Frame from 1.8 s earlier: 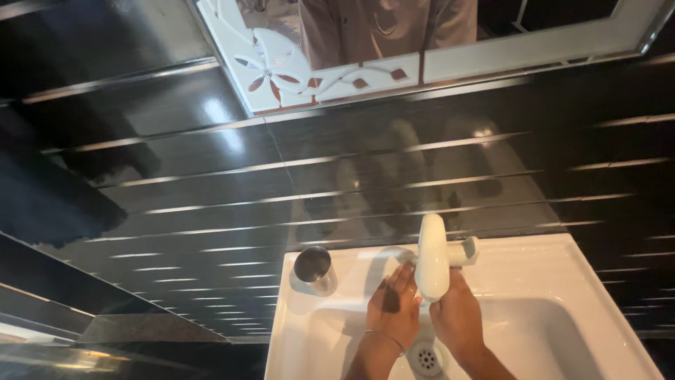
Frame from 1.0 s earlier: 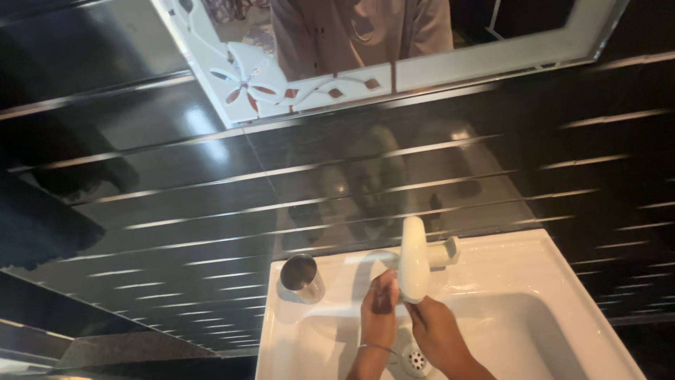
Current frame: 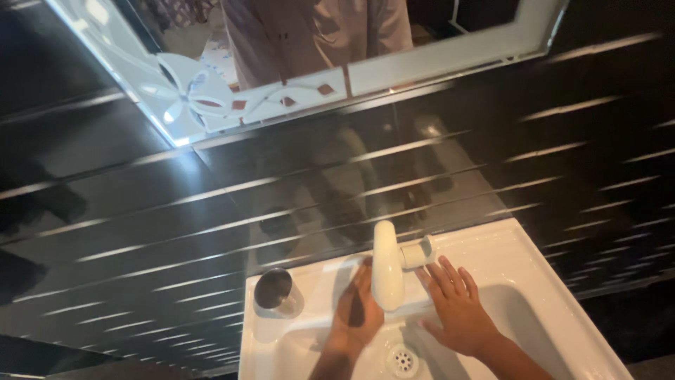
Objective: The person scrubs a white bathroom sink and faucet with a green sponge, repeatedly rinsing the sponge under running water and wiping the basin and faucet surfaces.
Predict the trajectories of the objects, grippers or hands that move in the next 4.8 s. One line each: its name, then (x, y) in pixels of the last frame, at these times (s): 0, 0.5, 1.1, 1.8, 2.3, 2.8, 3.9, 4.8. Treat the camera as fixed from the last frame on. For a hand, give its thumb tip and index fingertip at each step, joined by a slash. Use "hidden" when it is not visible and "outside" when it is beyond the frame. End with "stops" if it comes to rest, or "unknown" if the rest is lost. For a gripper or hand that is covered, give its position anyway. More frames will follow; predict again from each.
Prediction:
green sponge: (367, 263) hidden hidden hidden hidden (443, 274) (437, 295) (390, 300)
left hand: (381, 289)/(383, 257) (388, 299)/(387, 275) (423, 309)/(422, 286) (382, 308)/(368, 272) (372, 326)/(364, 270) (374, 326)/(365, 271) (358, 332)/(365, 272) (356, 341)/(370, 282)
right hand: (421, 320)/(419, 266) (430, 326)/(418, 267) (433, 316)/(417, 271) (417, 268)/(420, 259) (405, 303)/(394, 282) (448, 295)/(441, 270) (444, 306)/(441, 296) (389, 313)/(391, 307)

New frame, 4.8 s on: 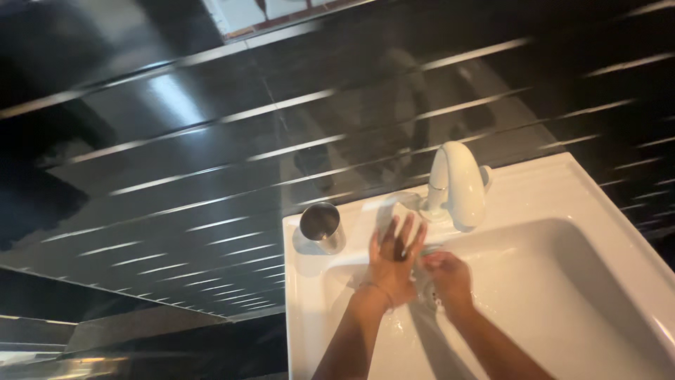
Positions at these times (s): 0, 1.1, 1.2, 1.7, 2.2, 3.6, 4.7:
green sponge: (430, 252) (453, 330) (467, 307) (449, 298) (428, 308) (428, 308) (419, 316)
left hand: (406, 289)/(421, 229) (422, 369)/(399, 301) (440, 376)/(415, 305) (449, 360)/(419, 294) (438, 363)/(410, 285) (437, 362)/(410, 278) outside/(391, 288)
right hand: (430, 265)/(431, 259) (474, 350)/(456, 324) (477, 340)/(465, 309) (472, 329)/(448, 302) (448, 333)/(424, 305) (443, 340)/(431, 313) (439, 368)/(421, 329)

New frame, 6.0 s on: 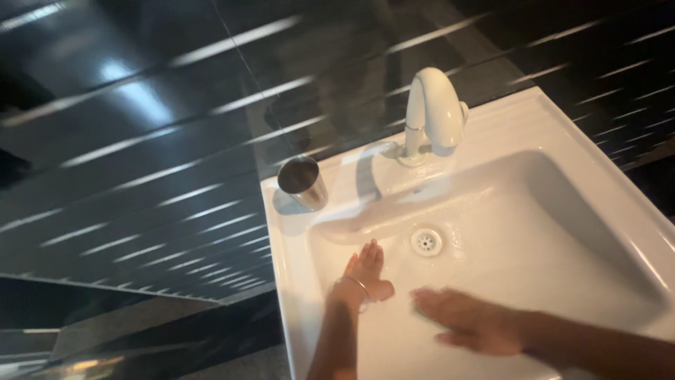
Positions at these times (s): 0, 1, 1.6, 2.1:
left hand: (385, 289)/(376, 247) (389, 297)/(383, 256) (422, 355)/(385, 319) (362, 361)/(361, 321)
right hand: (441, 333)/(419, 295) (427, 286)/(422, 248) (489, 332)/(485, 290) (513, 326)/(506, 290)

